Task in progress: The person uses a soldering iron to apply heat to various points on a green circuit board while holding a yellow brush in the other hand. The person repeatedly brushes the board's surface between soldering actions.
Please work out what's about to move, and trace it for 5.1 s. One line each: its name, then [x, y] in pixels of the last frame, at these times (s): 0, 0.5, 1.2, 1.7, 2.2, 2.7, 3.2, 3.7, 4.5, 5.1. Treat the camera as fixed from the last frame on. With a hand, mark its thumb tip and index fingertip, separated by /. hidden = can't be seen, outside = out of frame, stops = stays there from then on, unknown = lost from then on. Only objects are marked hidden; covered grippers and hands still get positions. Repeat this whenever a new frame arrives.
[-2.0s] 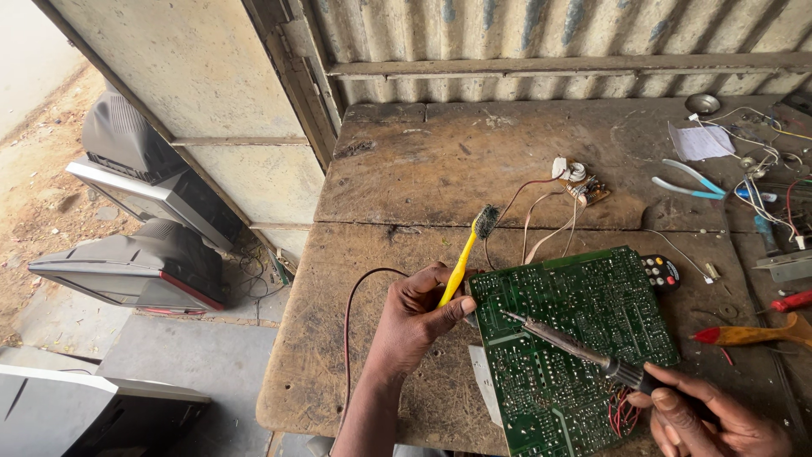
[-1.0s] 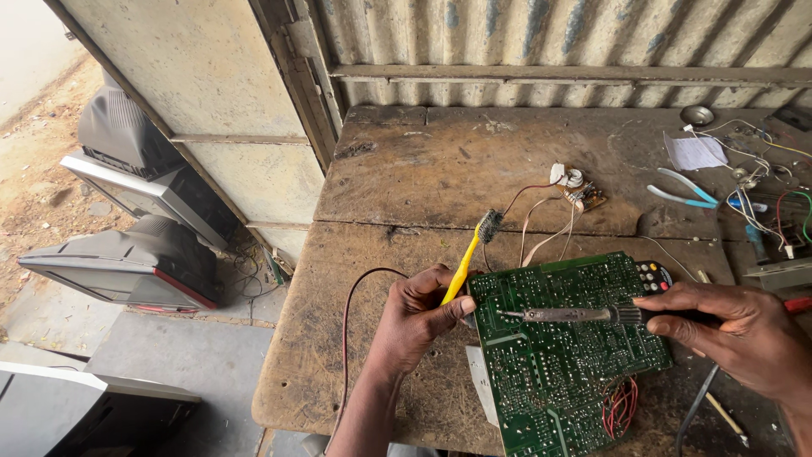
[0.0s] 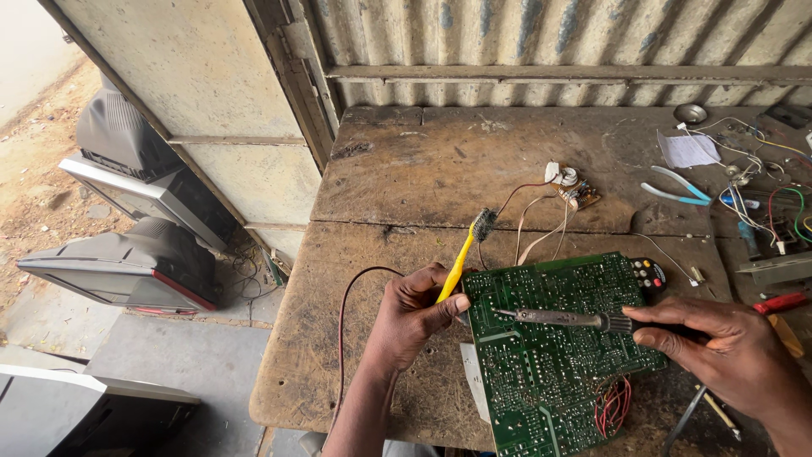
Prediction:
yellow toothbrush: [459, 261] [462, 263] [467, 340] [480, 348] [483, 350] [530, 403] [518, 361] [441, 233] [453, 248] [453, 251]
soldering iron: [604, 322] [600, 329] [593, 341] [592, 347] [588, 353] [713, 334] [724, 355] [641, 341] [616, 346] [614, 363]
left hand: [468, 300]/[466, 291] [470, 301]/[470, 284] [469, 372]/[454, 331] [483, 408]/[466, 357] [486, 419]/[472, 362] [514, 428]/[502, 369] [537, 426]/[538, 382] [454, 266]/[455, 248] [468, 299]/[469, 252] [471, 303]/[470, 269]
right hand: [646, 341]/[636, 313] [637, 347]/[630, 327] [630, 361]/[623, 338] [632, 370]/[621, 342] [628, 376]/[620, 355] [781, 385]/[754, 346] [791, 407]/[778, 376] [705, 372]/[691, 344] [676, 370]/[661, 345] [664, 391]/[651, 362]

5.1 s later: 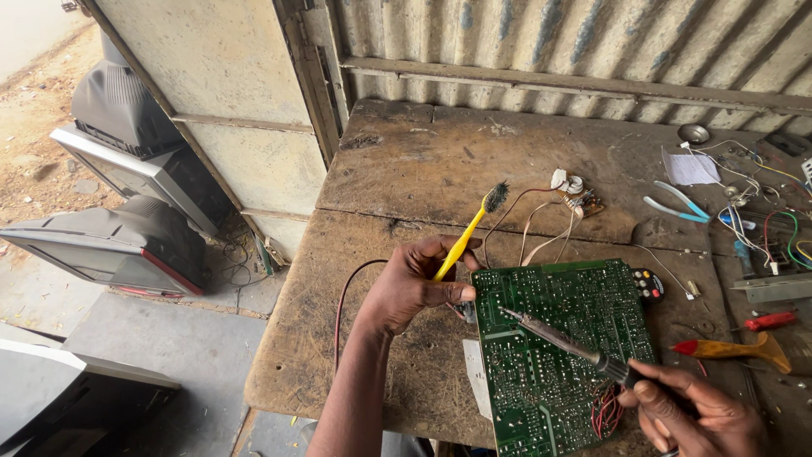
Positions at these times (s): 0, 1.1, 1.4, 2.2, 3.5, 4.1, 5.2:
yellow toothbrush: [461, 242] [457, 243] [456, 242] [430, 270] [471, 341] [516, 403] [453, 269]
soldering iron: [603, 363] [591, 369] [590, 369] [581, 372] [718, 370] [695, 368] [629, 338]
left hand: [476, 295]/[475, 262] [470, 296]/[472, 251] [469, 296]/[472, 253] [435, 300]/[439, 277] [478, 412]/[481, 348] [487, 389]/[493, 343] [477, 320]/[466, 293]
right hand: [648, 392]/[637, 363] [624, 397]/[623, 375] [625, 396]/[623, 371] [620, 405]/[614, 375] [761, 422]/[749, 389] [754, 416]/[737, 396] [688, 361]/[673, 336]

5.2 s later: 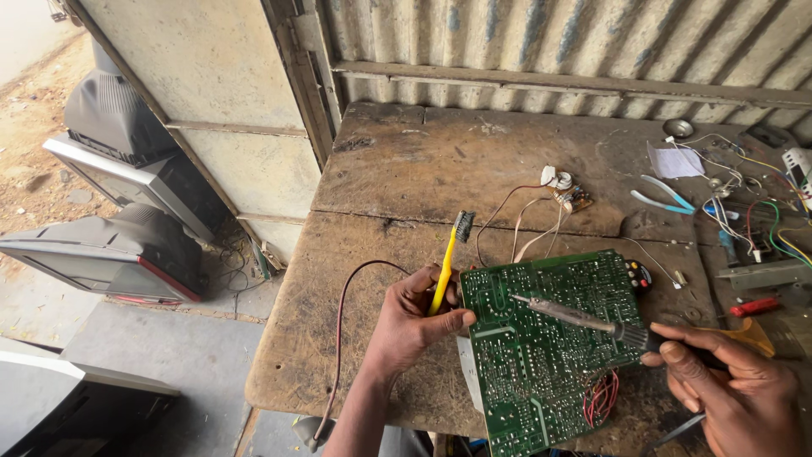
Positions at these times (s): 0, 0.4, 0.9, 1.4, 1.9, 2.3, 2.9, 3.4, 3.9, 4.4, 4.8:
soldering iron: [619, 331] [613, 338] [610, 341] [613, 337] [608, 337] [602, 360] [579, 370] [563, 368] [555, 371] [573, 336] [580, 332]
left hand: [471, 317]/[460, 291] [470, 317]/[460, 293] [469, 319]/[460, 291] [468, 320]/[457, 297] [469, 319]/[457, 299] [468, 321]/[457, 300] [468, 320]/[450, 310] [473, 320]/[452, 311] [474, 319]/[452, 309] [477, 313]/[462, 299] [456, 304]/[454, 288]
right hand: [677, 352]/[662, 328] [673, 356]/[657, 333] [668, 358]/[648, 336] [666, 353]/[650, 326] [663, 357]/[647, 332] [647, 396]/[648, 356] [662, 448]/[650, 389] [624, 448]/[605, 388] [602, 438]/[590, 399] [621, 387]/[604, 335] [629, 380]/[615, 333]

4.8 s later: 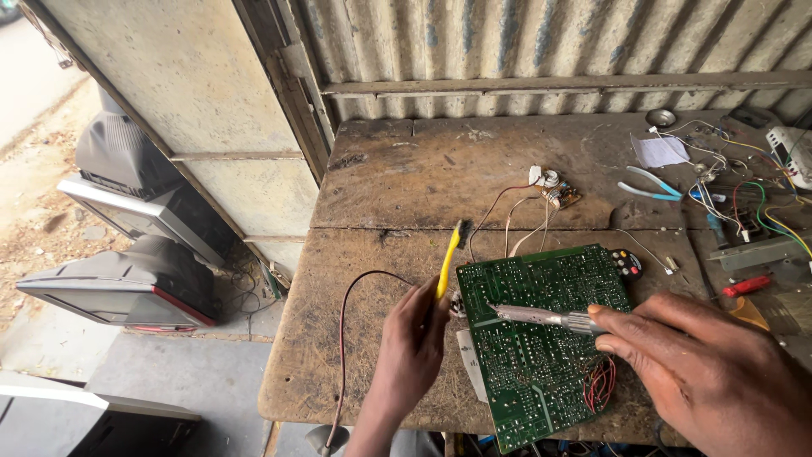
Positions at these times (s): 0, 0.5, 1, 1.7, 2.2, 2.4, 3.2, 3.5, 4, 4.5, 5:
yellow toothbrush: [444, 274] [478, 314] [527, 393] [428, 257] [444, 257] stops
soldering iron: [567, 320] [572, 333] [649, 317] [619, 301] [589, 288] [593, 285] [588, 274] [577, 258] [555, 240] [554, 240] [548, 236]
left hand: [447, 303]/[445, 288] [463, 358]/[468, 312] [482, 384]/[485, 380] [427, 284]/[436, 279] [459, 288]/[455, 284] [460, 289]/[457, 281] [463, 293]/[461, 283] [461, 290]/[458, 284] [460, 291]/[461, 279] stops
right hand: [616, 361]/[599, 318] [625, 389]/[607, 335] [689, 367]/[699, 326] [682, 309]/[665, 292] [641, 281]/[623, 271] [642, 276]/[624, 267] [638, 264]/[621, 255] [620, 248]/[601, 240] [586, 216]/[568, 213] [584, 217]/[565, 212] [574, 211]/[562, 205]

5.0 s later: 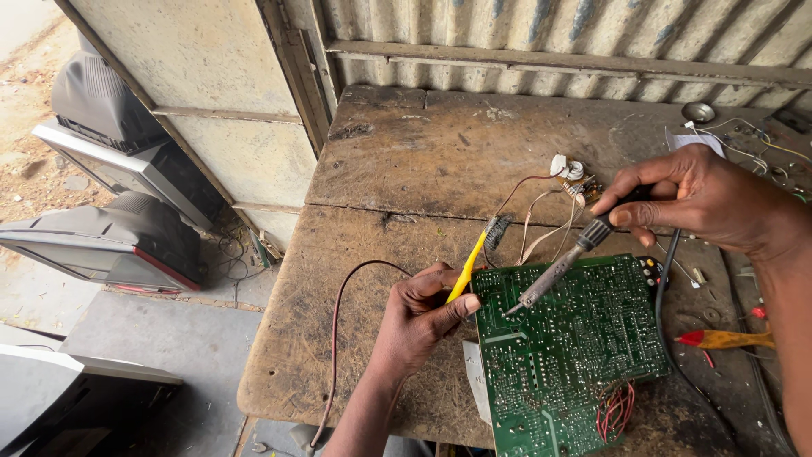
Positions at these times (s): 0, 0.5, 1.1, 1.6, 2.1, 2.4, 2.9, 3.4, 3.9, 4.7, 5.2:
yellow toothbrush: [468, 267] [468, 265] [450, 271] [453, 358] [473, 352] [483, 357] [513, 388] [500, 360] [447, 251] [463, 258] [465, 258]
soldering iron: [582, 246] [584, 246] [581, 257] [579, 274] [583, 280] [584, 284] [708, 260] [711, 292] [640, 305] [622, 312] [618, 308]
left hand: [478, 303]/[479, 284] [477, 298]/[480, 282] [455, 304]/[452, 278] [458, 404]/[439, 354] [471, 411]/[457, 359] [486, 420]/[469, 363] [486, 399]/[489, 367] [479, 390]/[486, 403] [466, 281]/[465, 260] [479, 296]/[480, 273] [480, 296]/[481, 276]
right hand: [617, 220]/[602, 212] [620, 224]/[601, 217] [616, 237]/[599, 230] [613, 256]/[602, 245] [616, 263]/[604, 253] [622, 272]/[609, 261] [780, 281]/[756, 271] [796, 300]/[777, 284] [708, 309]/[687, 289] [679, 316]/[661, 298] [673, 316]/[656, 298]

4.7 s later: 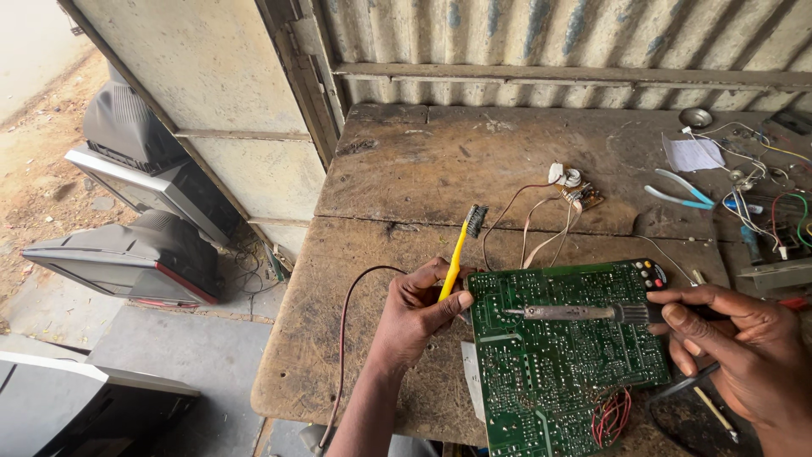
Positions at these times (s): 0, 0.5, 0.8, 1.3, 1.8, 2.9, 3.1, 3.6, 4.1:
soldering iron: [618, 314] [614, 310] [613, 307] [614, 303] [613, 315] [601, 341] [602, 331] [602, 311] [599, 316]
right hand: [674, 316]/[656, 299] [668, 317]/[651, 300] [666, 316]/[652, 295] [668, 308]/[652, 287] [662, 329]/[648, 303] [636, 362]/[630, 338] [638, 352]/[631, 328] [643, 321]/[630, 302] [632, 326]/[623, 307]

